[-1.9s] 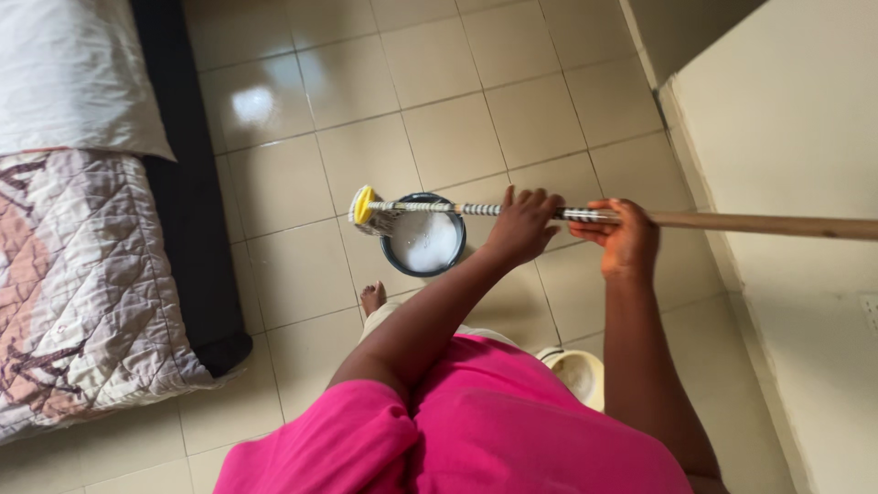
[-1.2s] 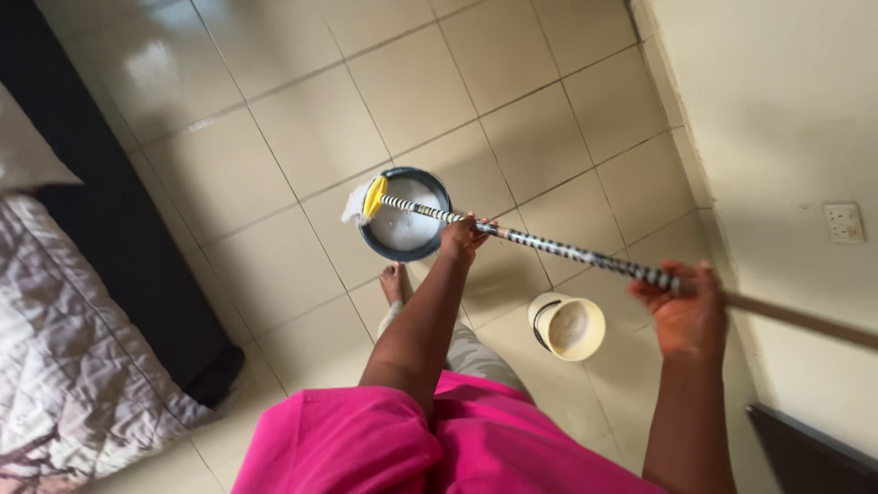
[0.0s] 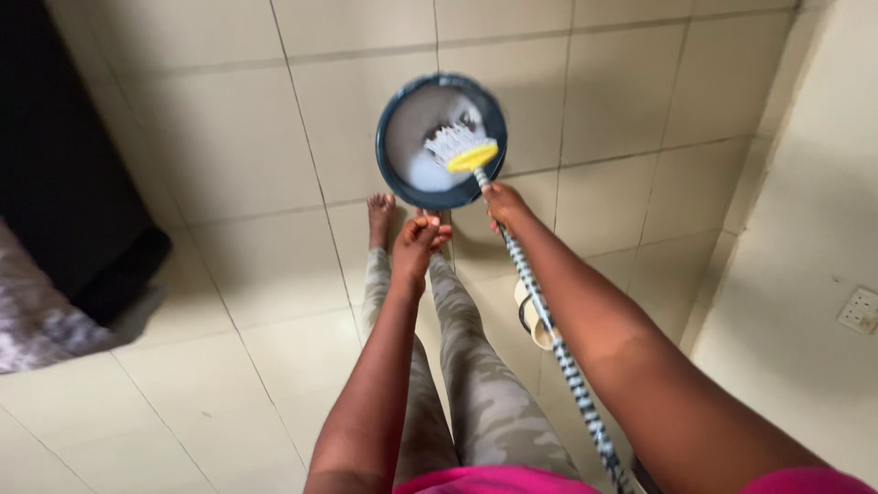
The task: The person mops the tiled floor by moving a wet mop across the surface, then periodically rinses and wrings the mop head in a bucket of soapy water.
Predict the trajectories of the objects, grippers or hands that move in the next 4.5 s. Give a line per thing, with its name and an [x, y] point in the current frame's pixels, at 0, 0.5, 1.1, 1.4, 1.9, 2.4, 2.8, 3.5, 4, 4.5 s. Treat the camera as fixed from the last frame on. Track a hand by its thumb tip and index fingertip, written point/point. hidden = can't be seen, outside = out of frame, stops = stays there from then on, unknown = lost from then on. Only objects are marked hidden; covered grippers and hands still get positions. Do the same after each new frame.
string mop with striped wooden handle: [549, 329] [527, 269] [505, 262] [501, 263] [500, 266] [477, 241] [472, 239] [520, 305] [509, 315] [475, 331]
left hand: [436, 221]/[438, 222] [443, 207]/[449, 209] [424, 162]/[461, 157] [451, 167]/[468, 161] [455, 173]/[465, 172] [446, 171]/[471, 163] [425, 180]/[467, 162] [484, 193]/[488, 190] [468, 196]/[473, 197] [453, 208]/[457, 208]
right hand: [483, 189]/[483, 193] [452, 148]/[456, 163] [479, 211]/[465, 227] [501, 176]/[481, 187] [443, 149]/[440, 137] [438, 134]/[424, 163] [485, 144]/[479, 141] [427, 155]/[454, 172] [435, 161]/[447, 175] [438, 156]/[436, 162]

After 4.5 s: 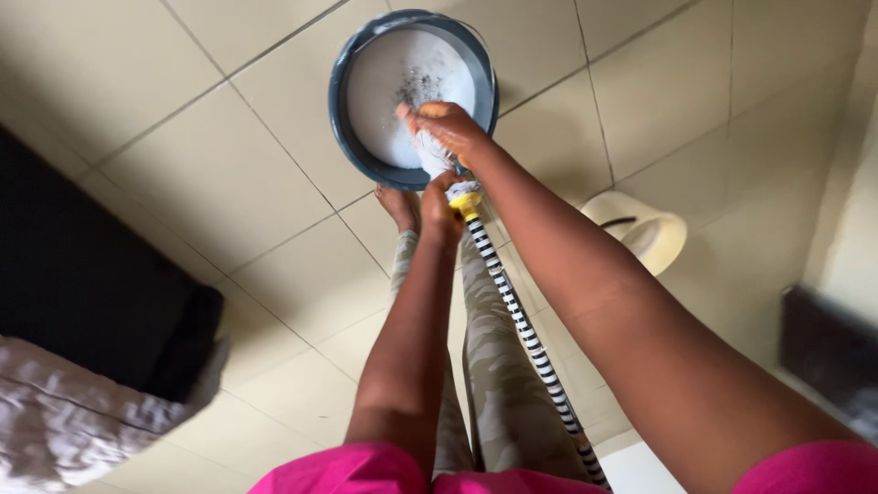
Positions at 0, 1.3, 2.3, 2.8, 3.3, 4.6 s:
string mop with striped wooden handle: [519, 316] [510, 412] [531, 378] [531, 350] [535, 345] [493, 304]
dark blue bucket: [413, 99] [510, 249] [550, 292] stops
cream plastic bucket: [637, 236] [637, 236] [633, 246] [631, 251] hidden [483, 68]
left hand: [453, 177]/[458, 174] [522, 300]/[524, 304] [540, 263]/[543, 270] [526, 230]/[528, 239] [526, 230]/[531, 240] [434, 183]/[445, 183]
right hand: [407, 125]/[410, 132] [536, 289]/[532, 285] unknown

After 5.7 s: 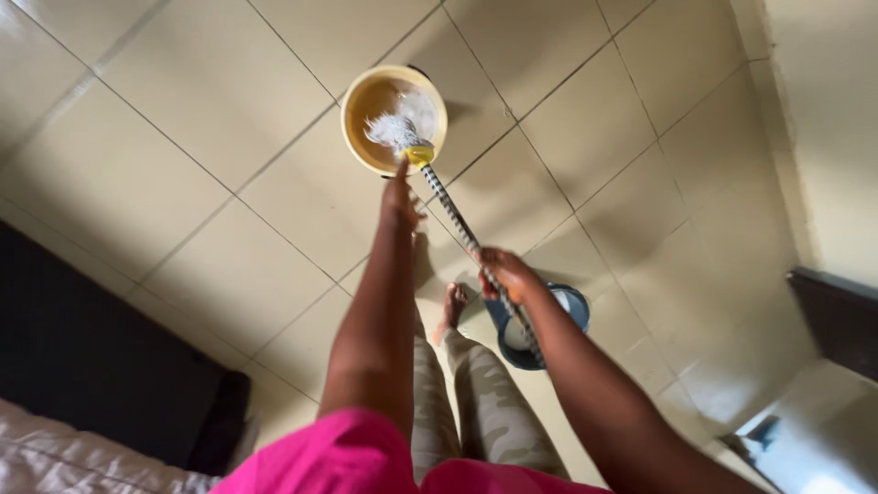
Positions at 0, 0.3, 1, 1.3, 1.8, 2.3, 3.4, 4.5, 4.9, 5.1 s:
string mop with striped wooden handle: [466, 236] [478, 227] [573, 188] [648, 217] [584, 370] [727, 348] outside outside outside outside
left hand: [401, 160]/[400, 173] [422, 250]/[421, 248] [509, 341]/[505, 309] [519, 376]/[515, 339] [634, 327]/[612, 294] [656, 246]/[650, 204] [529, 163]/[473, 159] [523, 185]/[485, 184] [521, 183]/[488, 184] [519, 174]/[491, 173]
right hand: [476, 259]/[471, 251] [494, 262]/[483, 217] [527, 327]/[516, 289] [553, 340]/[541, 307] [697, 463]/[680, 418] outside unknown

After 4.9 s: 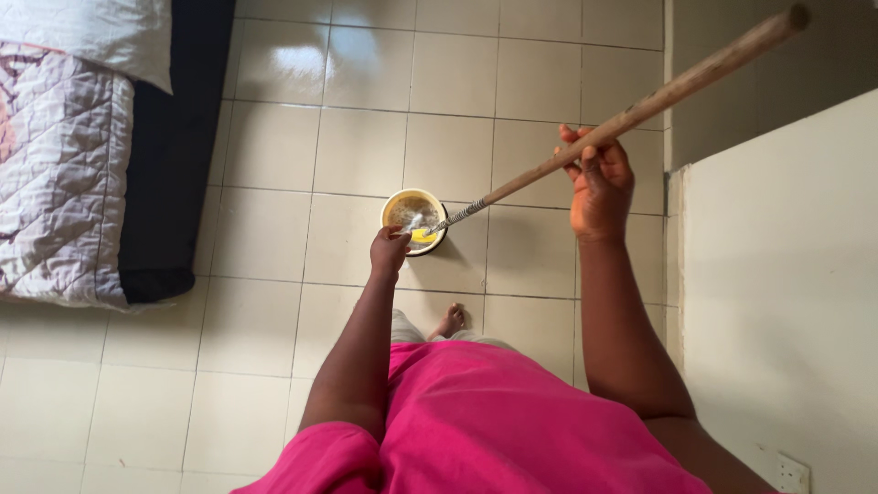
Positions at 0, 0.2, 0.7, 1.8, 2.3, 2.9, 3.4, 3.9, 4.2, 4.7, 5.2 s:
string mop with striped wooden handle: [488, 200] [484, 200] [482, 199] [506, 221] [545, 223] [567, 192] [552, 50] [529, 37] [460, 26] outside [477, 1]
left hand: [410, 232]/[401, 228] [416, 234]/[408, 229] [492, 231]/[455, 210] [530, 213]/[502, 202] [558, 244]/[540, 205] [586, 226]/[569, 172] [579, 91]/[556, 61] [555, 81]/[549, 76] [485, 73]/[475, 59] [533, 35]/[516, 33] [504, 48]/[489, 40]
right hand: [589, 146]/[584, 131] [552, 155]/[570, 150] [585, 142]/[587, 134] [719, 191]/[698, 174] [832, 203]/[828, 190] [851, 161]/[836, 161] [715, 28]/[716, 35] outside/[641, 9] [545, 23]/[542, 29] outside outside

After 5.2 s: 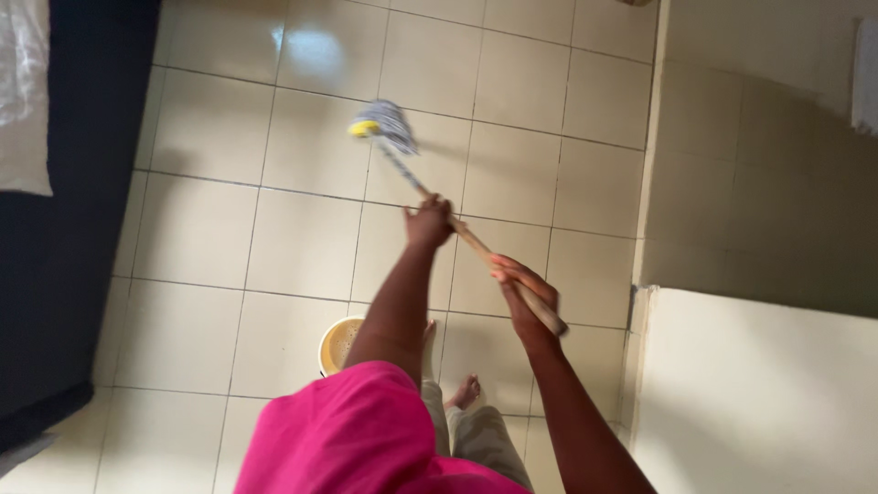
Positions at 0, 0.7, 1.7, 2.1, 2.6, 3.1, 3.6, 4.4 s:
string mop with striped wooden handle: [432, 203] [595, 246] [563, 352] [516, 408] outside outside [467, 485] outside
left hand: [466, 227]/[450, 208] [586, 258]/[577, 247] [552, 325]/[550, 319] [528, 342]/[514, 329] outside/[611, 488] outside [468, 444]/[455, 434] [541, 446]/[521, 433]
right hand: [506, 274]/[502, 268] [644, 366]/[658, 348] [679, 435]/[672, 431] outside outside outside outside outside

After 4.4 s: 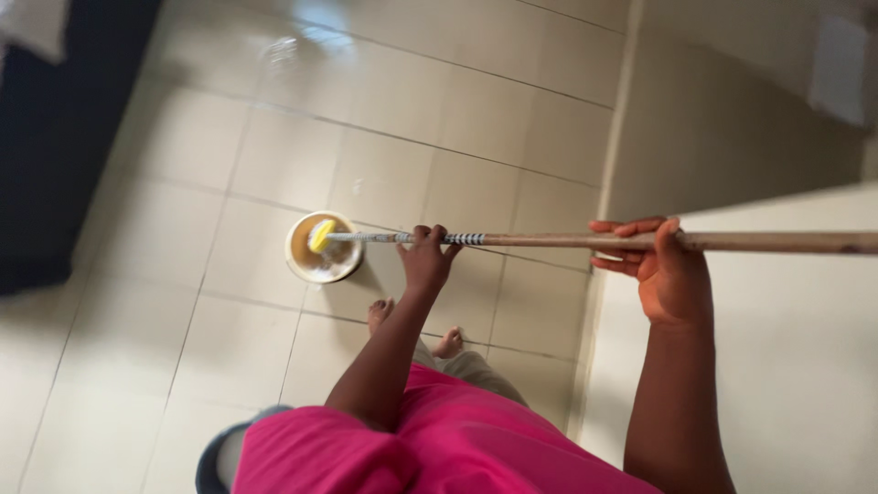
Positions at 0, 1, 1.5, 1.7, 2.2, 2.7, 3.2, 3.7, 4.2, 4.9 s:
string mop with striped wooden handle: [473, 239] [624, 165] [592, 122] [626, 129] [675, 173] [654, 169] [624, 265] [523, 257] [588, 289] [273, 187]
left hand: [460, 244]/[444, 234] [617, 196]/[598, 192] [569, 150]/[560, 148] [602, 160]/[596, 157] [650, 216]/[642, 212] [636, 221]/[641, 204] [619, 283]/[614, 279] [543, 277]/[516, 252] [601, 314]/[595, 302] [345, 236]/[335, 209]
right hand: [674, 220]/[627, 233] [744, 176]/[733, 178] [679, 150]/[675, 149] [697, 162]/[698, 157] [761, 161]/[761, 161] [698, 202]/[696, 203] [720, 311]/[716, 309] [630, 349]/[622, 340] [688, 362]/[672, 364] [325, 242]/[324, 234]

